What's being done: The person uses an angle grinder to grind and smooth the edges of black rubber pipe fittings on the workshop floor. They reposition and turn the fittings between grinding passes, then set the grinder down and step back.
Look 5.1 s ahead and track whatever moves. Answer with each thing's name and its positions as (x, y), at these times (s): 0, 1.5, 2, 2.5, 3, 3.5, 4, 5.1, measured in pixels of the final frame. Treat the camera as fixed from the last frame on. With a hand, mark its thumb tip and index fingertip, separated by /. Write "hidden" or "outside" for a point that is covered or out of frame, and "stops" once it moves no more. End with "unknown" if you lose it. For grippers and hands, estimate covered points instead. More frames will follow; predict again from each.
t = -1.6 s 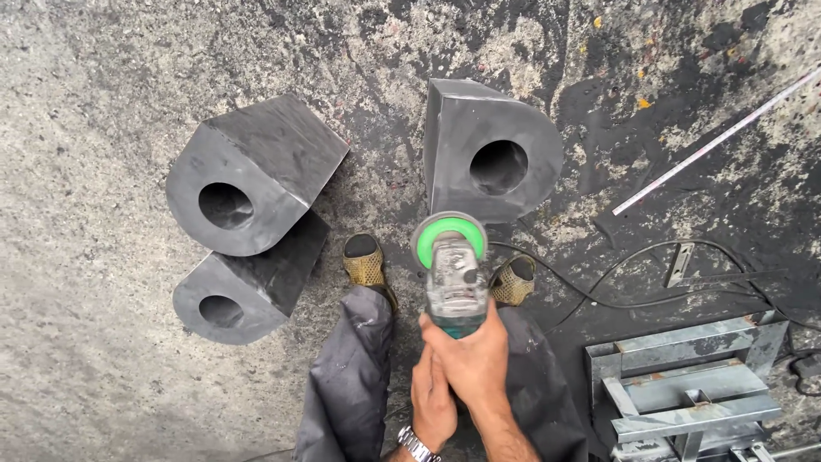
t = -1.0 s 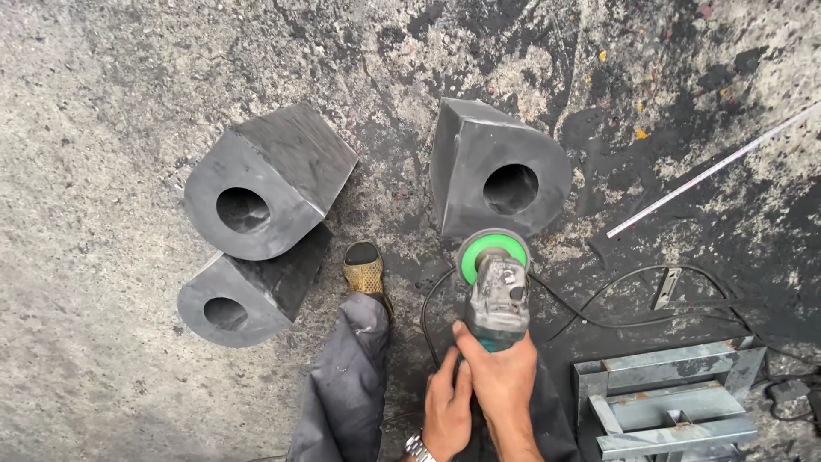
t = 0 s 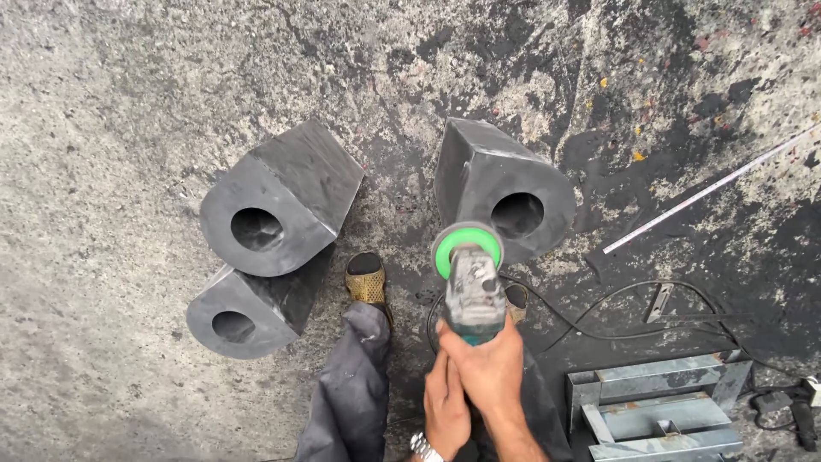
angle grinder with green disc: (473, 290) (489, 242) (486, 228) (505, 239) (540, 252) (616, 313) (563, 387) (599, 392)
black rubber D-shaped fitting: (504, 189) (504, 189) (504, 189) (504, 189) (504, 189) (504, 189) (522, 206) (613, 200)
left hand: (451, 361)/(452, 337) (464, 313)/(467, 308) (466, 307)/(470, 307) (469, 312)/(469, 303) (492, 318)/(484, 315) (558, 349)/(540, 351) (553, 267)/(540, 237) (588, 192)/(554, 187)
right hand: (439, 328)/(466, 308) (454, 272)/(473, 262) (458, 267)/(478, 254) (462, 271)/(482, 261) (493, 274)/(503, 266) (581, 315)/(575, 315) (550, 385)/(541, 383) (593, 389)/(574, 382)

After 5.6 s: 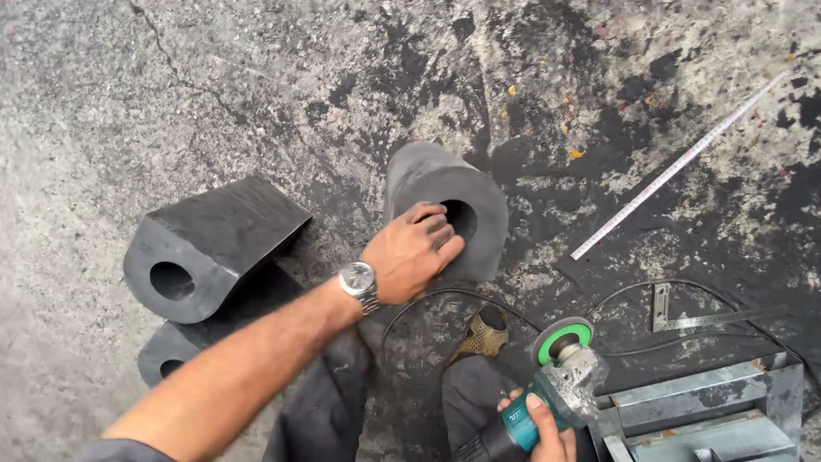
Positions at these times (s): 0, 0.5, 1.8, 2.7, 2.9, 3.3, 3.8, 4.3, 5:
angle grinder with green disc: (554, 391) (517, 371) (382, 270) (414, 250) (371, 265) (391, 255) (413, 244) (391, 280) (392, 248)
black rubber D-shaped fitting: (446, 208) (426, 197) stops
left hand: (433, 269)/(450, 244) (391, 269)/(411, 221) (385, 345)/(396, 319) (410, 326)/(427, 319) (382, 336)/(388, 312) (392, 333)/(399, 313) (406, 320)/(422, 309) (404, 353)/(411, 329) (395, 325)/(404, 303)
right hand: (538, 394)/(534, 384) (487, 388)/(495, 375) (353, 318)/(384, 286) (355, 293)/(386, 274) (346, 300)/(376, 276) (354, 300)/(383, 279) (361, 287)/(389, 274) (356, 318)/(383, 292) (350, 299)/(382, 278)

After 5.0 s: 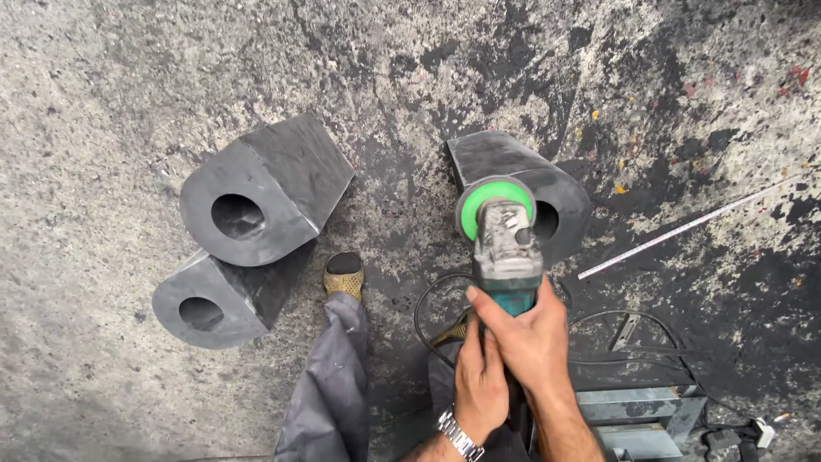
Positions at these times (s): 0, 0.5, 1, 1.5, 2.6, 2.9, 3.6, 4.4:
angle grinder with green disc: (507, 254) (503, 332) (510, 331) (527, 327) (490, 325) (505, 313) (534, 312) (526, 322)
left hand: (491, 329)/(480, 304) (488, 401)/(475, 373) (497, 399)/(482, 370) (505, 398)/(490, 368) (489, 394)/(489, 363) (495, 385)/(486, 357) (503, 380)/(486, 353) (503, 390)/(488, 362)
right hand: (475, 301)/(499, 284) (485, 365)/(505, 348) (492, 370)/(509, 349) (498, 370)/(516, 352) (480, 362)/(501, 338) (485, 357)/(506, 337) (505, 353)/(522, 335) (501, 363)/(518, 342)

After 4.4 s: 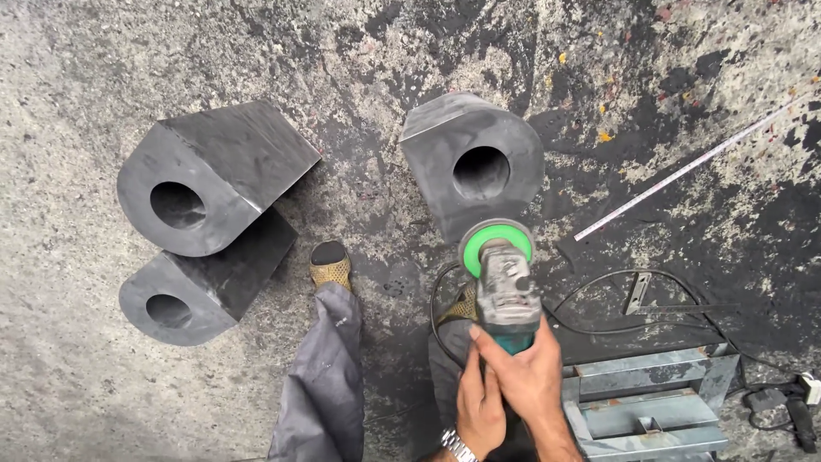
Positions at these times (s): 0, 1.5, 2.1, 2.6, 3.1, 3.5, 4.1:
angle grinder with green disc: (507, 291) (522, 289) (593, 356) (621, 397) (681, 440) (508, 296) (433, 259)
left hand: (490, 367)/(476, 339) (496, 362)/(479, 338) (548, 437)/(529, 389) outside/(511, 444) outside (572, 363)/(499, 318) (482, 244)/(426, 287)
right hand: (474, 335)/(494, 311) (476, 325)/(496, 309) (562, 382)/(562, 372) (662, 445)/(623, 424) outside/(653, 459) (633, 384)/(617, 338) outside/(795, 155)

